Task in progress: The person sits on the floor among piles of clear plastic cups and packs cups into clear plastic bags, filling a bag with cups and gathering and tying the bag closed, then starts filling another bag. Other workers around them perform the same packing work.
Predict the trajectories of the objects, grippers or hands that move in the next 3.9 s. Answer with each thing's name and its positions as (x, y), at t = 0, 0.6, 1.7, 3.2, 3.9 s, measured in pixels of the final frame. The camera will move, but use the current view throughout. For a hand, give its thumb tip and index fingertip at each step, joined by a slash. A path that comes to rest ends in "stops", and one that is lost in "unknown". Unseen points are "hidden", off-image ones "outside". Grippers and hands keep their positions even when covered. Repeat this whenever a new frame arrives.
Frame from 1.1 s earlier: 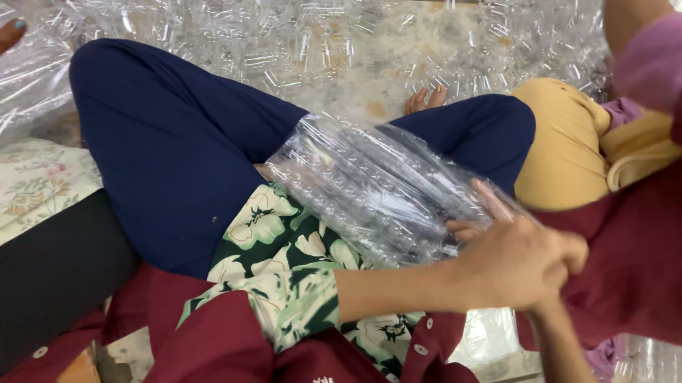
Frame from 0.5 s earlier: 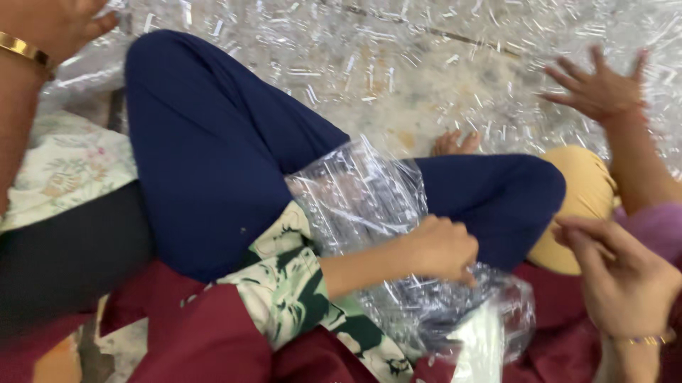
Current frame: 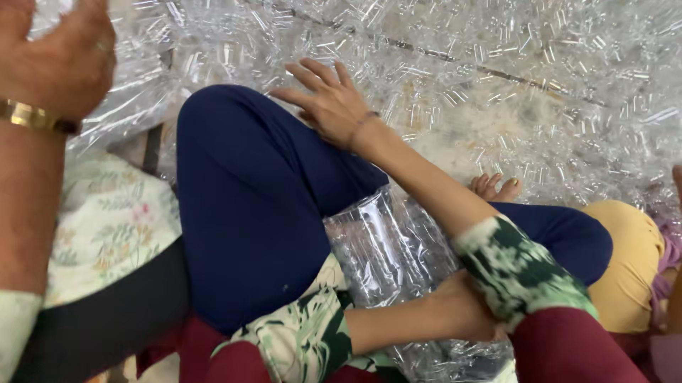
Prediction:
clear plastic bag of stacked cups: (405, 271) (425, 287) stops
stack of clear plastic cups: hidden hidden (372, 118) (358, 133) (392, 161)
clear plastic cup: hidden hidden hidden (463, 96) (438, 130)
left hand: (341, 158)/(330, 146) (439, 161)/(430, 149) (376, 60)/(382, 74) (379, 80)/(383, 86) (434, 129)/(428, 128)
right hand: (302, 112)/(271, 86) (413, 138)/(399, 109) (432, 145)/(439, 139) (448, 102)/(464, 77) (451, 108)/(462, 67)

